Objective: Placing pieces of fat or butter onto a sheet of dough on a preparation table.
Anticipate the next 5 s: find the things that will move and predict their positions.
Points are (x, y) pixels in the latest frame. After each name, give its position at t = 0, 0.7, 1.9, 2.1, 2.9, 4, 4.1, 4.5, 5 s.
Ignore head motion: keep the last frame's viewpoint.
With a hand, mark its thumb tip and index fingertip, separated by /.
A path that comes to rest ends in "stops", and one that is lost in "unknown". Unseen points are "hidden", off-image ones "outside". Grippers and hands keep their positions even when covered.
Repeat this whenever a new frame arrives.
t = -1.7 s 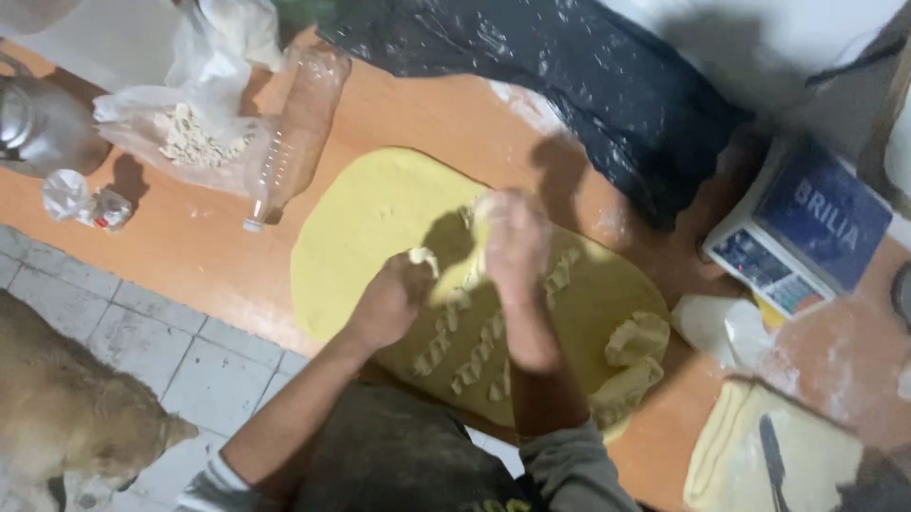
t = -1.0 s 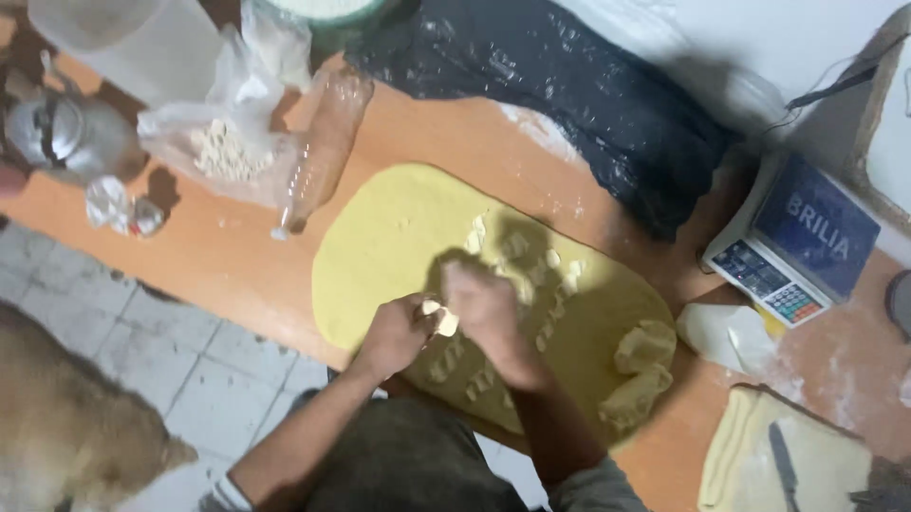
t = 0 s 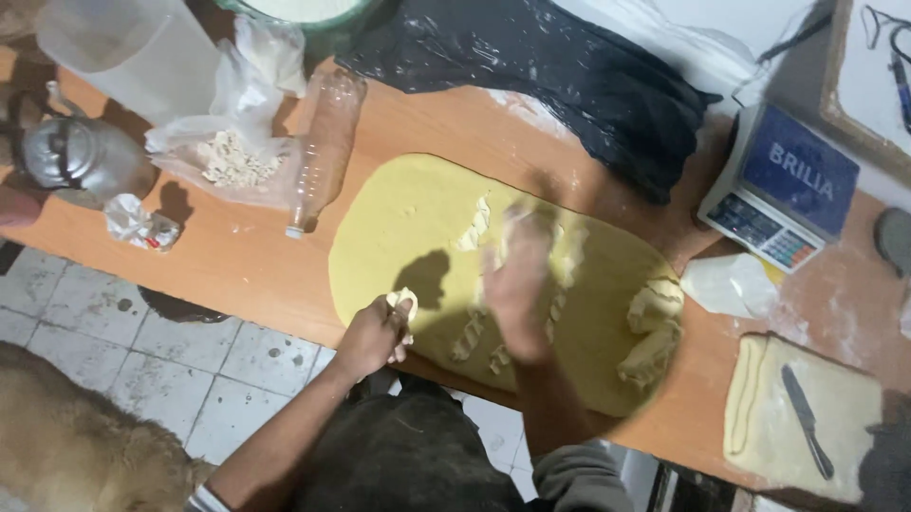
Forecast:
small lump of butter: (403, 307) (384, 310) (408, 350) (383, 340) (385, 349) (353, 361) (355, 359) (361, 359) (431, 323)
left hand: (409, 300)/(407, 319) (396, 310)/(402, 302) (407, 345)/(403, 348) (382, 333)/(382, 321) (398, 345)/(397, 345) (372, 382)/(356, 360) (373, 386)/(357, 365) (378, 387)/(363, 358) (428, 362)/(426, 327)
right hand: (491, 250)/(518, 218) (484, 248)/(466, 255) (425, 303)/(429, 304) (469, 278)/(480, 245) (478, 297)/(499, 265) (475, 324)/(476, 307) (479, 317)/(482, 294) (462, 327)/(486, 302) (469, 372)/(475, 357)

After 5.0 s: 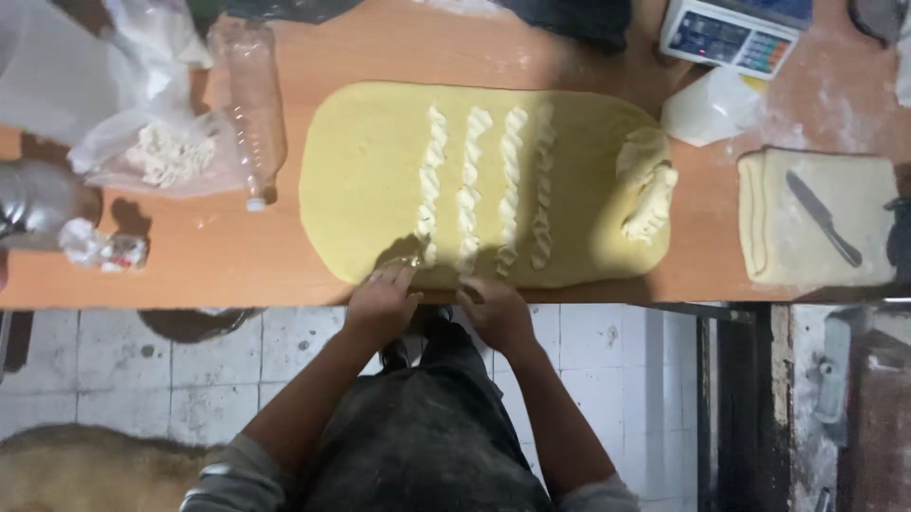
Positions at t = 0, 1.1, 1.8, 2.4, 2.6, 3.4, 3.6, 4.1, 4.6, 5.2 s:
long slab of butter: (651, 205) (622, 232) (536, 241) (528, 237) (551, 234) (547, 233) (528, 249) (530, 234) (485, 284) (469, 296)
left hand: (418, 301)/(406, 268) (597, 266)/(583, 208) (539, 235)/(499, 213) (513, 237)/(494, 220) (533, 231)/(524, 217) (529, 213)/(509, 193) (515, 224)/(506, 221) (525, 239)/(514, 233) (488, 262)/(463, 224) (479, 278)/(462, 245)
right hand: (458, 298)/(461, 283) (601, 237)/(606, 213) (644, 131)/(623, 135) (532, 146)/(539, 118) (533, 171)/(526, 185) (525, 169)/(524, 177) (564, 143)/(555, 142) (518, 192)/(526, 201) (568, 144)/(569, 114) (516, 227)/(527, 203)

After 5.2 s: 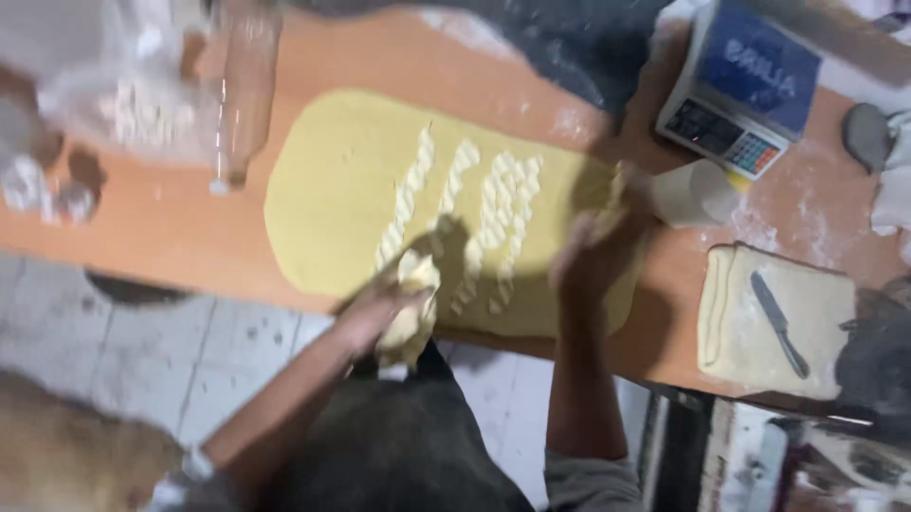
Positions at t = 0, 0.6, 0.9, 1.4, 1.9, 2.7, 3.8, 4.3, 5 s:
long slab of butter: (410, 310) (448, 321) (457, 334) (433, 362) (451, 360) (455, 259) (428, 273) (442, 260) (440, 291)
left hand: (428, 294)/(421, 258) (458, 309)/(448, 301) (468, 328)/(459, 279) (448, 327)/(433, 306) (460, 325)/(458, 314) (460, 268)/(446, 243) (440, 265)/(417, 233) (454, 260)/(434, 235) (435, 277)/(424, 281)
right hand: (477, 252)/(492, 231) (477, 298)/(478, 292) (489, 292)/(489, 294) (508, 269)/(536, 229) (527, 269)/(519, 257) (507, 184)/(506, 200) (465, 205)/(477, 174) (526, 157)/(523, 152) (457, 201)/(461, 204)

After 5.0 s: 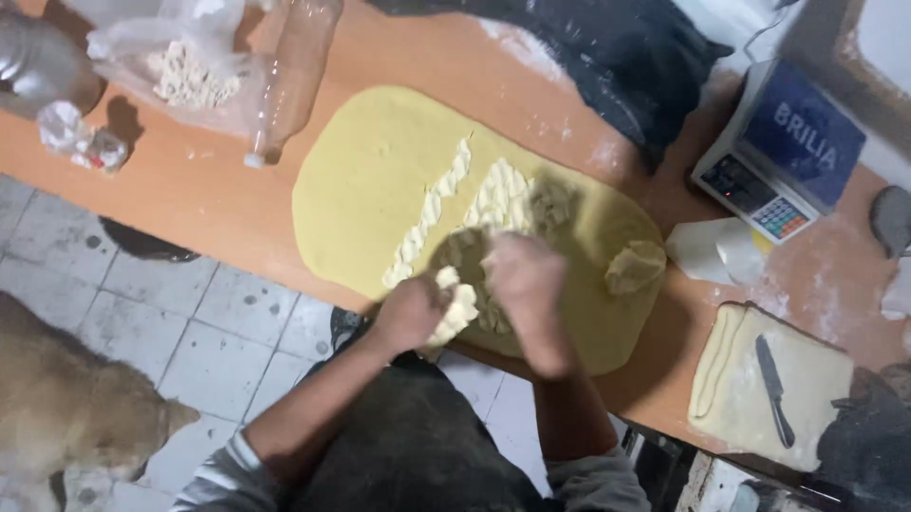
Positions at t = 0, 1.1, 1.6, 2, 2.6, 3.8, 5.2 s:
long slab of butter: (453, 307) (396, 311) (390, 301) (425, 322) (367, 315) (463, 263) (383, 264)
left hand: (450, 293)/(438, 294) (406, 299)/(393, 269) (395, 285)/(387, 269) (427, 309)/(423, 288) (369, 312)/(363, 292) (456, 248)/(443, 237) (385, 254)/(375, 234)
right hand: (494, 228)/(496, 231) (448, 276)/(465, 266) (448, 293)/(472, 274) (465, 273)/(472, 265) (417, 317)/(441, 281) (490, 181)/(490, 200) (411, 229)/(415, 233)

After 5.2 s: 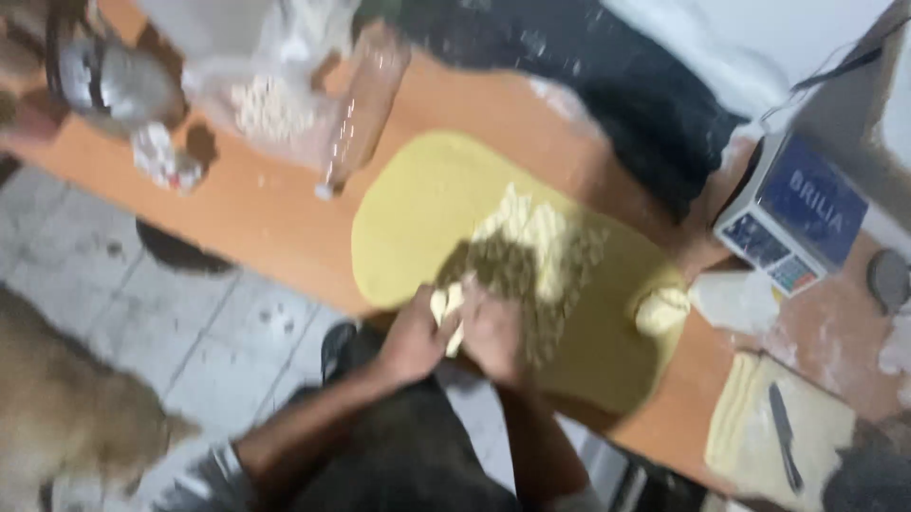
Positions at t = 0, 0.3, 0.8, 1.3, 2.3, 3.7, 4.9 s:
long slab of butter: (448, 314) (417, 327) (443, 341) (417, 347) (442, 348) (483, 398) (466, 374)
left hand: (452, 305)/(439, 286) (419, 308)/(405, 303) (442, 338)/(437, 323) (415, 366)/(408, 346) (436, 354)/(432, 327) (486, 402)/(478, 378) (471, 387)/(461, 386)
right hand: (474, 282)/(471, 285) (566, 252)/(581, 242) (466, 304)/(478, 287) (457, 314)/(466, 300) (492, 316)/(496, 333) (589, 337)/(575, 338) (600, 337)/(596, 341)

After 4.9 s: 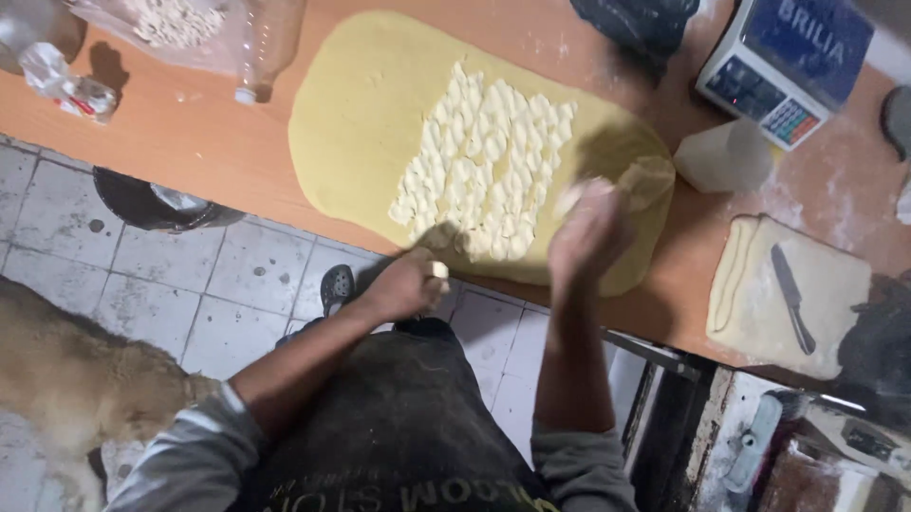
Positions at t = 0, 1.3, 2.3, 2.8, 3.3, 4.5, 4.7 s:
long slab of butter: (437, 277) (520, 241) (520, 260) (498, 226) (497, 244) (512, 268) (497, 267)
left hand: (443, 289)/(434, 291) (526, 245)/(518, 224) (522, 248)/(516, 251) (504, 236)/(491, 228) (508, 243)/(493, 241) (512, 292)/(501, 252) (505, 278)/(502, 262)
right hand: (555, 204)/(553, 210) (525, 213)/(534, 208) (636, 163)/(629, 163) (551, 204)/(549, 205) (642, 165)/(656, 140) (539, 248)/(536, 250) (666, 201)/(657, 191)

